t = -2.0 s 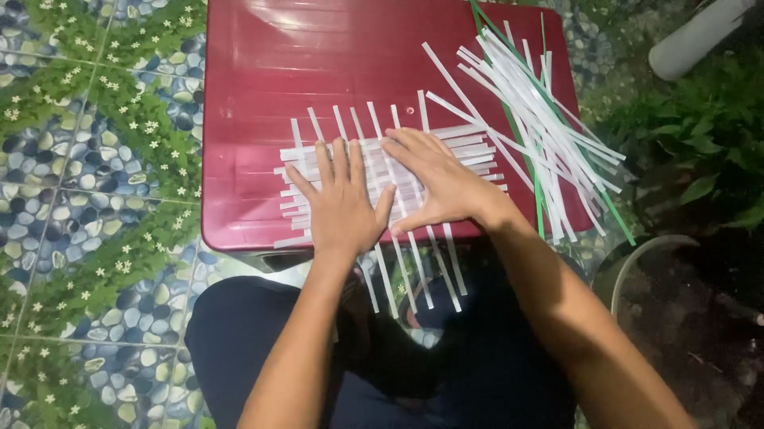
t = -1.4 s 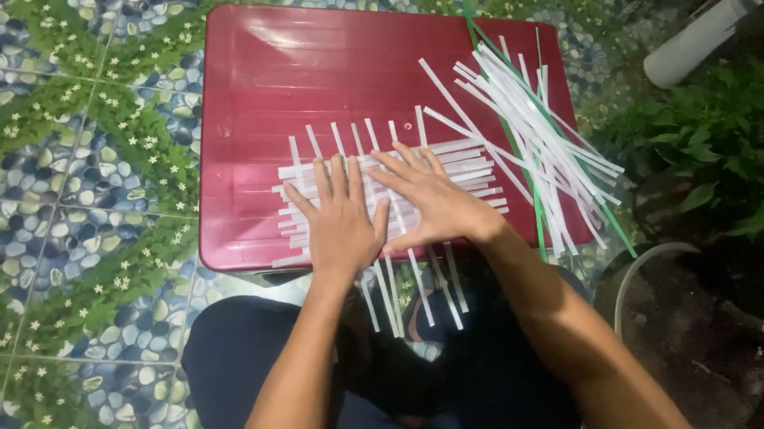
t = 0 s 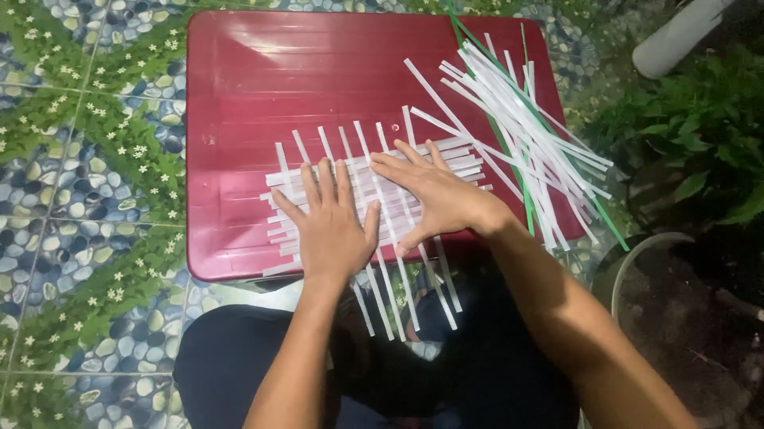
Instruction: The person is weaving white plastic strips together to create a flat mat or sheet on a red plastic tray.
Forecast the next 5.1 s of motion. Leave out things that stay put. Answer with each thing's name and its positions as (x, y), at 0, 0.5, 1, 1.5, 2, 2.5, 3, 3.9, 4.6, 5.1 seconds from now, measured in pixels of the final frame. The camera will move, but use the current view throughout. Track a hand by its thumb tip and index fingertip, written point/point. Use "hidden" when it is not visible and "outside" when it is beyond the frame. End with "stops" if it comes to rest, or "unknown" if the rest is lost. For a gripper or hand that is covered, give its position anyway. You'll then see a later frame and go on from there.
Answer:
woven mat of white plastic strips: (371, 203) (371, 203) (371, 203) (371, 203) (371, 203) (368, 200) (339, 202) (322, 220) (327, 225) (327, 225)
single white plastic strip: (480, 145) (480, 145) (480, 145) (480, 145) (480, 145) (480, 145) (480, 145) (480, 145) (428, 135) (446, 146)
left hand: (375, 206)/(341, 166) (374, 203)/(340, 165) (375, 203)/(341, 165) (377, 204)/(341, 164) (375, 204)/(341, 167) (366, 196)/(339, 163) (333, 207)/(292, 178) (325, 225)/(275, 207) (325, 228)/(273, 214) (326, 229)/(273, 214)
right hand: (399, 264)/(371, 169) (416, 260)/(385, 159) (411, 258)/(382, 153) (416, 255)/(383, 151) (404, 229)/(395, 153) (375, 245)/(369, 159) (413, 204)/(421, 135) (444, 155)/(446, 152) (441, 149)/(442, 141) (432, 168)/(430, 160)

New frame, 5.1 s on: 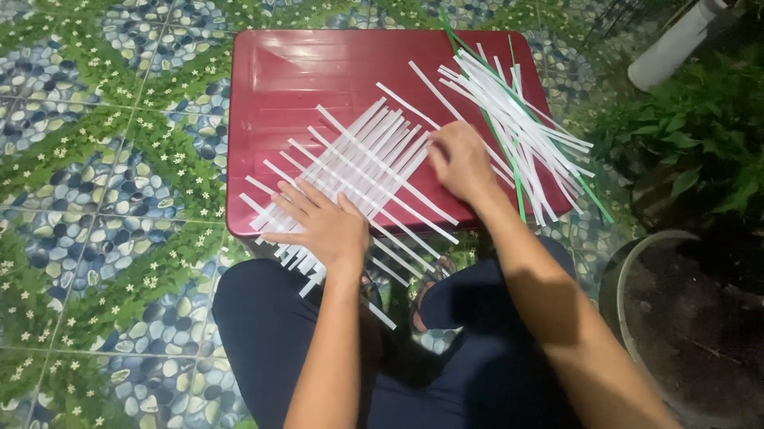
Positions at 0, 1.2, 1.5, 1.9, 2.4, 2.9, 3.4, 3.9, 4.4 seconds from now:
left hand: (340, 196)/(297, 181) (339, 197)/(298, 182) (340, 198)/(298, 183) (339, 198)/(298, 183) (337, 197)/(297, 184) (344, 198)/(302, 183) (344, 192)/(299, 178) (347, 206)/(299, 202) (338, 229)/(318, 231)
right hand: (431, 148)/(429, 141) (394, 182)/(396, 169) (388, 185)/(388, 175) (390, 184)/(391, 168) (368, 171)/(362, 153) (380, 166)/(364, 156) (389, 164)/(370, 151) (370, 181)/(383, 155) (362, 189)/(357, 154)

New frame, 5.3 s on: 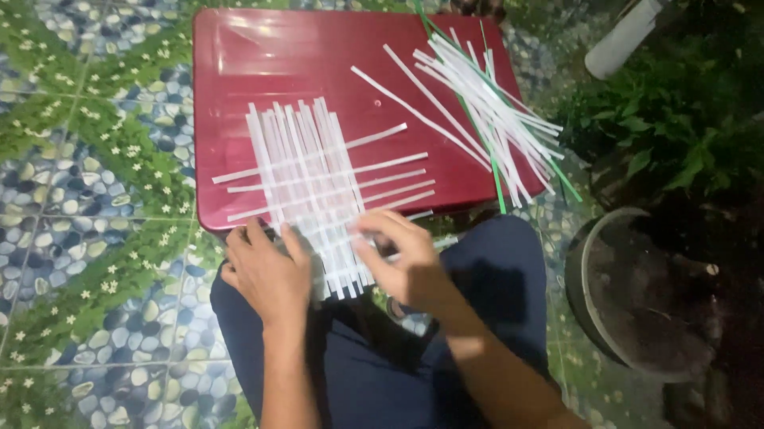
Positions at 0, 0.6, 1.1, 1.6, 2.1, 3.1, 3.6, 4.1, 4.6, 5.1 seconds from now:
woven mat of white plastic strips: (312, 198) (314, 203) (313, 212) (319, 163) (318, 154) (325, 150) stops
left hand: (282, 228)/(254, 220) (269, 236)/(264, 254) (276, 254)/(275, 274) (279, 261)/(272, 270) (318, 165)/(288, 137) (322, 158)/(288, 130) (295, 134)/(254, 103) (279, 139)/(262, 114) (276, 137)/(260, 111) (275, 135)/(255, 109)
right hand: (355, 249)/(352, 232) (382, 274)/(373, 254) (379, 277)/(377, 245) (408, 175)/(416, 148) (341, 160)/(360, 131) (328, 137)/(319, 112) (328, 141)/(320, 117) (300, 149)/(272, 111) (304, 181)/(262, 113) (298, 200)/(260, 109)

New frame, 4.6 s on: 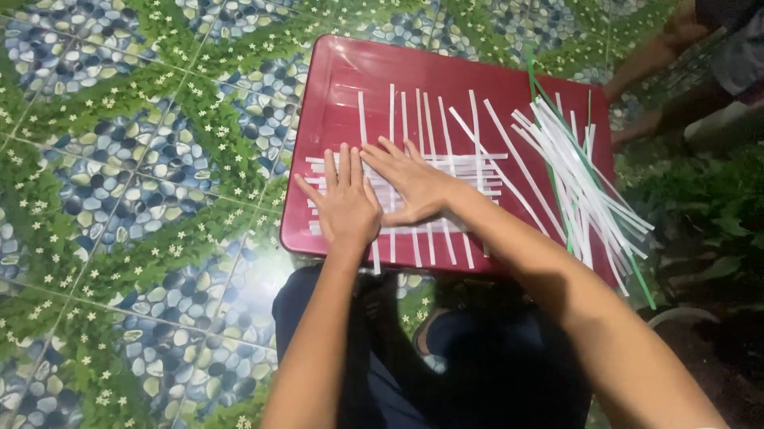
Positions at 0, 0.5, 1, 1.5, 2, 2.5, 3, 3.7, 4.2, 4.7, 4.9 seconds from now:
woven mat of white plastic strips: (406, 192) (406, 192) (406, 192) (406, 192) (406, 192) (406, 192) (406, 192) (388, 206) (381, 213) stops
left hand: (366, 181)/(355, 151) (365, 179)/(351, 148) (366, 178)/(353, 148) (366, 181)/(352, 149) (366, 179)/(351, 148) (365, 179)/(350, 149) (365, 178)/(350, 147) (353, 191)/(339, 158) (348, 201)/(333, 167) stops
right hand: (380, 229)/(357, 155) (373, 250)/(358, 153) (371, 252)/(358, 154) (375, 253)/(362, 157) (376, 250)/(368, 153) (389, 246)/(384, 151) (386, 245)/(384, 151) (494, 187)/(498, 159) (460, 205)/(459, 167) (469, 257)/(457, 175) (465, 256)/(452, 175)

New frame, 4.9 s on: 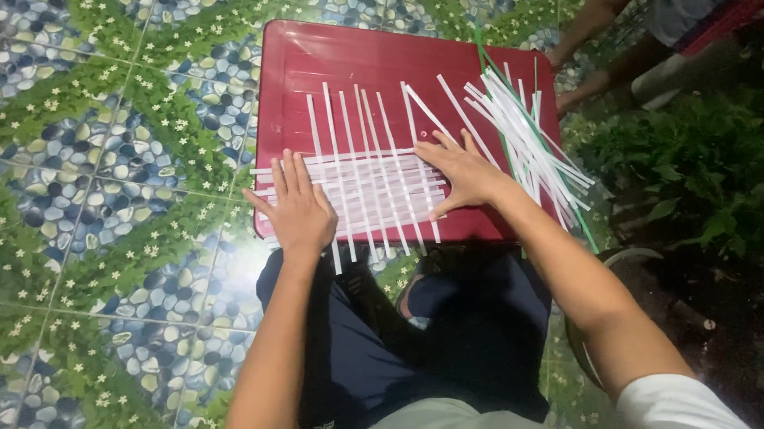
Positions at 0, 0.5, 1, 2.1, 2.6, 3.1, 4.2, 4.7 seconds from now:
left hand: (317, 187)/(298, 156) (317, 188)/(298, 156) (316, 188)/(297, 156) (318, 188)/(299, 161) (319, 187)/(300, 164) (318, 188)/(301, 163) (317, 187)/(299, 161) (435, 152)/(434, 110)
right hand: (431, 225)/(413, 151) (415, 230)/(393, 151) (415, 234)/(391, 153) (391, 237)/(368, 152) (393, 237)/(370, 155) (390, 237)/(373, 152) (455, 136)/(459, 111) (458, 135)/(456, 135)

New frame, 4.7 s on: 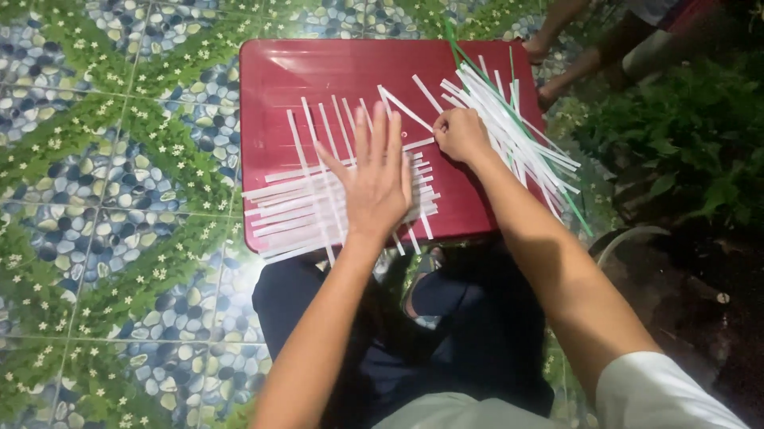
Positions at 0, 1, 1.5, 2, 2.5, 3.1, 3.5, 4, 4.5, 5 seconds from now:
woven mat of white plastic strips: (341, 200) (337, 207) (333, 217) stops
single white plastic strip: (442, 137) (459, 145) (451, 158) (452, 162) (449, 159) stops
left hand: (403, 151)/(397, 111) (405, 189)/(396, 158) (403, 200)/(397, 169) (403, 205)/(391, 173) stops
right hand: (437, 132)/(435, 132) (455, 131)/(442, 123) (439, 158)/(432, 153) (441, 162)/(429, 158) (436, 157)/(425, 155) (427, 159)/(417, 152) (423, 162)/(418, 156) (427, 163)/(422, 157) (403, 151)/(399, 142) (355, 159)/(339, 111)

